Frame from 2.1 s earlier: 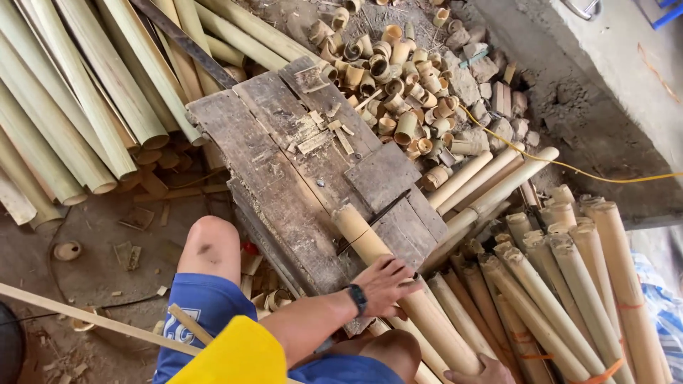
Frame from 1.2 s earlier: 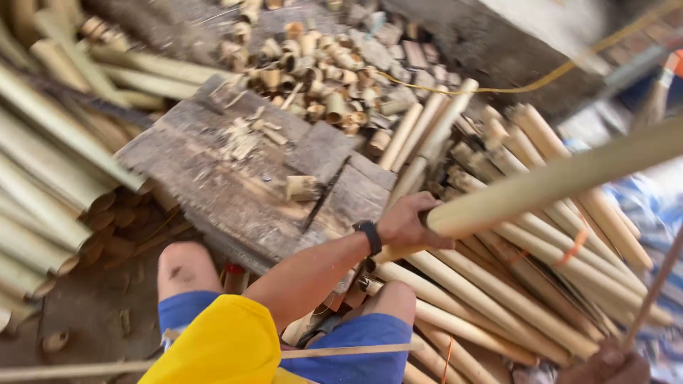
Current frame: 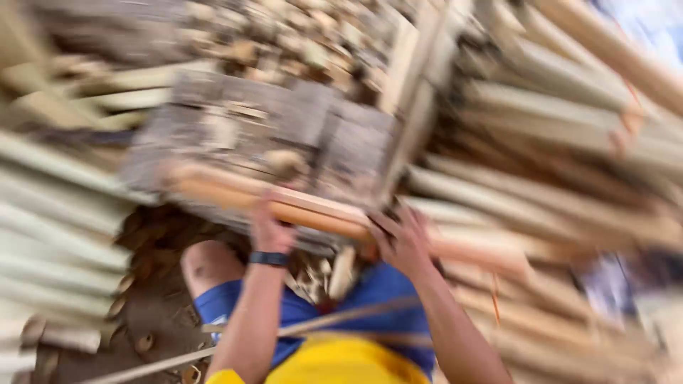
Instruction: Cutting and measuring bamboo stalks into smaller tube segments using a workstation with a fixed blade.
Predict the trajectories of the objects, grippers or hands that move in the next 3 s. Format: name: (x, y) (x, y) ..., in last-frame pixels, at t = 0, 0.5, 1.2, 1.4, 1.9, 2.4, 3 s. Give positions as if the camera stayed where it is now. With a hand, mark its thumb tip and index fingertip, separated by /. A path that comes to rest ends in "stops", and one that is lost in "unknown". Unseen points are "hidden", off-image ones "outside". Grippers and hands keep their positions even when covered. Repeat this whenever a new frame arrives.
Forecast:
tan bamboo tube: (341, 219) (329, 232) (415, 201) (419, 226) (405, 222) stops
thin bamboo measuring stick: (352, 215) (357, 231) (416, 184) (426, 213) (424, 214) (429, 215) hidden
short bamboo offcut ring: (284, 163) (284, 163) (280, 181) (262, 76) hidden hidden hidden
left hand: (267, 191)/(277, 190) (265, 209)/(267, 203) (272, 191)/(276, 141) (249, 101)/(220, 60) (368, 232)/(373, 200) (370, 232)/(374, 201) (382, 237)/(375, 197)
right hand: (373, 227)/(372, 213) (376, 237)/(375, 230) (448, 245)/(464, 223) (454, 259)/(462, 224) (460, 255)/(466, 220) (461, 256)/(466, 223) (460, 257)/(478, 223)

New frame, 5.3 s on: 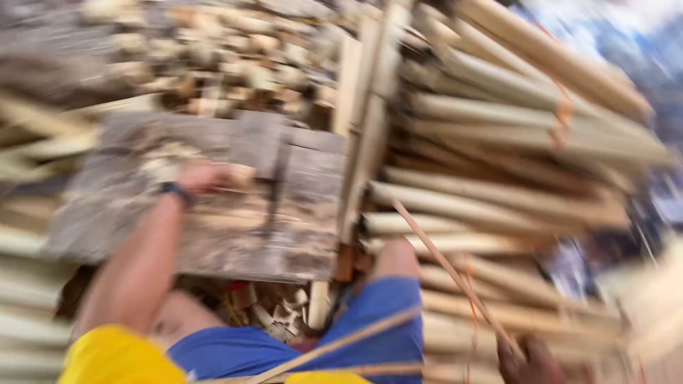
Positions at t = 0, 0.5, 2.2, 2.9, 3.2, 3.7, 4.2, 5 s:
thin bamboo measuring stick: (459, 279) (507, 301) (437, 292) (394, 247) (401, 227) (403, 216) hidden hidden
pale green split bamboo tube: (448, 245) (448, 245) (342, 251) (392, 251) (394, 226) (398, 221) (392, 201) (399, 200)
left hand: (229, 168)/(229, 172) (411, 221)/(408, 209) (187, 255)/(212, 233) (250, 274)/(262, 206) (340, 260)/(343, 230) (338, 246)/(335, 216) (337, 223)/(338, 205) (342, 244)/(337, 206)
right hand: (503, 340)/(518, 343) (518, 362)/(501, 362) (454, 303)/(451, 292) (436, 287)/(452, 258) (440, 266)/(442, 227) (439, 256)/(437, 215) (458, 236)/(468, 197) (468, 231)/(473, 190)

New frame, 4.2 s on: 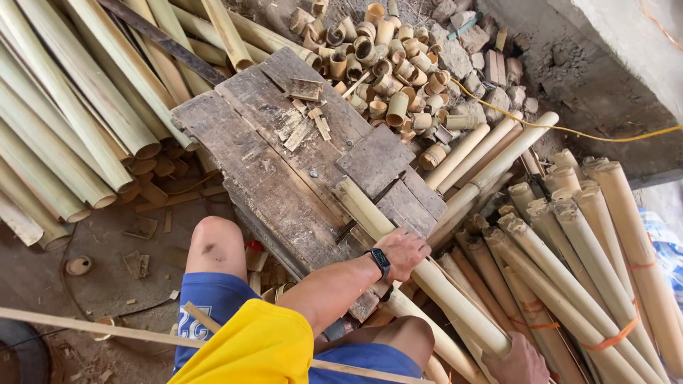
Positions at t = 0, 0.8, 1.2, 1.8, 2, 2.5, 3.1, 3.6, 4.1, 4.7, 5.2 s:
thin bamboo measuring stick: hidden hidden hidden hidden hidden hidden hidden hidden hidden outside (393, 275)
pale green split bamboo tube: (427, 272) (430, 278) (430, 276) (437, 287) (442, 291) (440, 287) (439, 286) (439, 290) (544, 332) (438, 224) (371, 254)
left hand: (410, 265)/(422, 252) (401, 283)/(426, 255) (404, 286)/(416, 259) (401, 277)/(416, 248) (402, 282)/(417, 253) (400, 280)/(412, 247) (396, 283)/(412, 254) (397, 282)/(417, 250) (421, 268)/(447, 252) (449, 200)/(446, 177) (311, 204)/(320, 187)
right hand: (484, 355)/(515, 333) (492, 357)/(519, 329) (486, 354)/(513, 329) (481, 358)/(503, 336) (480, 354)/(505, 336) (478, 352)/(502, 343) (478, 343)/(495, 339) (478, 347)/(495, 345) outside outside (415, 302)/(421, 289)

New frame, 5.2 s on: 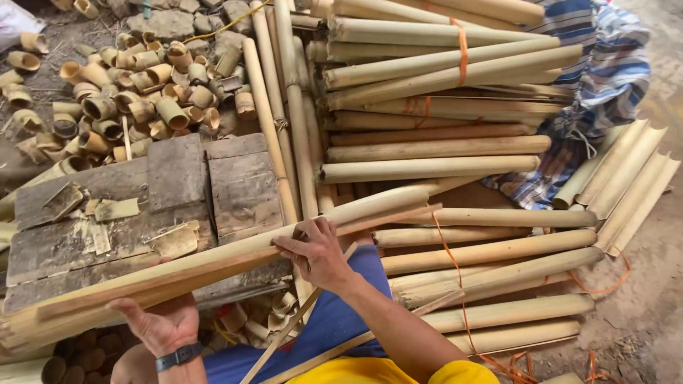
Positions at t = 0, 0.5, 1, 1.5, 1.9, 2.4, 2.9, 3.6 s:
thin bamboo measuring stick: (245, 259) (261, 258) (273, 248) (324, 182) (327, 193) (340, 202) (347, 201) hidden
pale green split bamboo tube: (219, 267) (222, 265) (240, 256) (331, 189) (326, 207) (321, 222) (323, 221) (320, 214)
curved bamboo offcut shard: (174, 240) (174, 240) (174, 240) (189, 243) (121, 187) hidden hidden hidden
left hand: (115, 306)/(141, 272) (132, 295)/(139, 279) (147, 276)/(157, 264) (188, 261)/(170, 221) (117, 198)/(109, 193) (294, 248)/(280, 218) (297, 246)/(279, 218) (299, 239)/(288, 214)
right hand: (286, 251)/(274, 241) (273, 252)/(258, 244) (288, 253)/(271, 224) (380, 217)/(380, 179) (371, 220)/(367, 185) (371, 225)/(363, 192) (378, 223)/(369, 190) (374, 222)/(383, 190)

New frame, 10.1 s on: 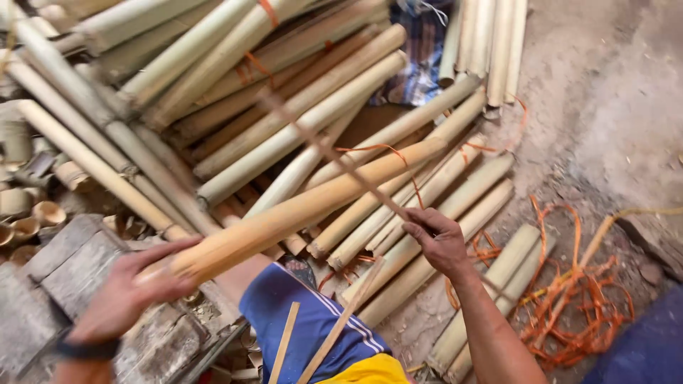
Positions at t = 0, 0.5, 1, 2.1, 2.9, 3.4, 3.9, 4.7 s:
thin bamboo measuring stick: (384, 199) (192, 306) (178, 286) (228, 219) hidden hidden hidden hidden
yellowish bamboo tube: (299, 211) (209, 308) (240, 252) (267, 202) (251, 210) stops
left hand: (193, 281)/(197, 243) outside outside (179, 313)/(141, 298) (175, 320)/(135, 306) (175, 327)/(139, 306) (167, 333)/(126, 308) (105, 342)/(82, 302)
right hand: (405, 222)/(405, 208) (212, 284)/(195, 287) (200, 285)/(184, 278) (268, 227)/(241, 199) (268, 221)/(255, 189) (272, 221)/(257, 193) (276, 219)/(260, 184) (228, 264)/(208, 224)

